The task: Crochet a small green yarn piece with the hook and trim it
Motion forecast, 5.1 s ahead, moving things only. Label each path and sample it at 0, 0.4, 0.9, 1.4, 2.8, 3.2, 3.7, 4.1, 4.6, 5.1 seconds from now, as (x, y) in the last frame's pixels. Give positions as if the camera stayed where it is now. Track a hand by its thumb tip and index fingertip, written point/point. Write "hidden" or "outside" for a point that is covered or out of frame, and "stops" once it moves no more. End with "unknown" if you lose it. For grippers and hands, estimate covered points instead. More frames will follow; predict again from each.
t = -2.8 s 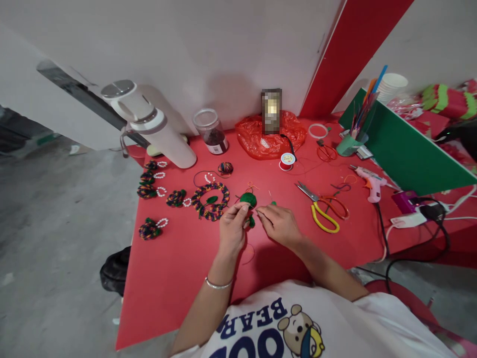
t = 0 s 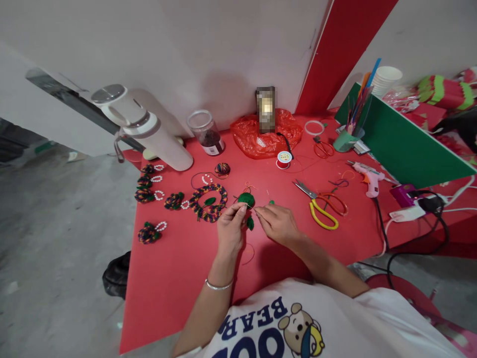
right hand: (258, 213)/(254, 211) (257, 215)/(252, 212) (256, 216)/(250, 213) (255, 217)/(250, 216) (256, 217)/(249, 219) (257, 217)/(249, 219) (257, 218)/(250, 221) stops

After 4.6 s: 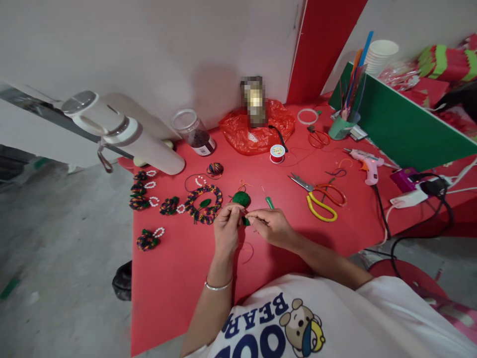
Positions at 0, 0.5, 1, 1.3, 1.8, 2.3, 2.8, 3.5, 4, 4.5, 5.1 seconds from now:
small green crocheted piece: (246, 221) (246, 221) (246, 221) (246, 221) (238, 213) stops
left hand: (238, 206)/(242, 210) (239, 206)/(244, 210) (248, 211)/(243, 208) (246, 210)/(244, 209) (245, 213)/(247, 212) (245, 214)/(248, 212) (246, 213)/(249, 210) (247, 212)/(246, 210) stops
right hand: (251, 218)/(245, 224) (252, 218)/(246, 223) (250, 217)/(248, 226) (250, 218)/(247, 224) (248, 212)/(247, 212) (246, 211)/(249, 213) (246, 212)/(246, 212) (249, 210)/(247, 213) (249, 204)/(249, 210) stops

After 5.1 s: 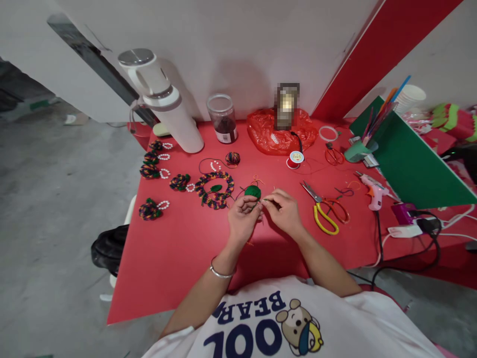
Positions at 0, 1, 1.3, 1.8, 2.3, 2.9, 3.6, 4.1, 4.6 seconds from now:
small green crocheted piece: (252, 205) (263, 200) (264, 201) (265, 200) (258, 203) (260, 205) stops
right hand: (263, 200)/(262, 205) (264, 201)/(263, 207) (264, 201)/(263, 208) (268, 199)/(265, 201) (264, 209)/(261, 189) (267, 204)/(261, 206) stops

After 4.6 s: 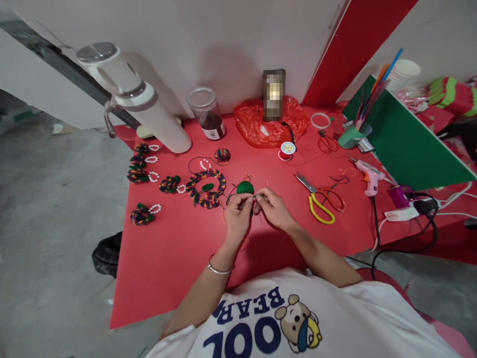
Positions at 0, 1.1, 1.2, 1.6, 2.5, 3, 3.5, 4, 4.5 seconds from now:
small green crocheted piece: (253, 203) (251, 214) (251, 215) stops

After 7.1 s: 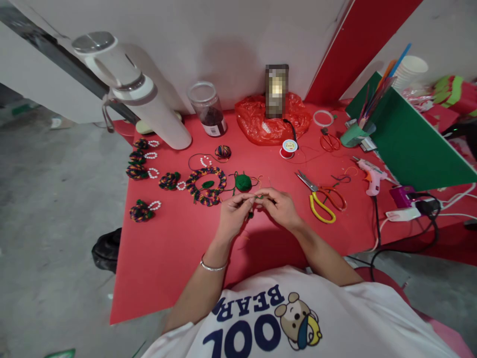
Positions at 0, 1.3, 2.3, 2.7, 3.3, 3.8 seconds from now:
small green crocheted piece: (250, 214) (252, 212) (252, 204) stops

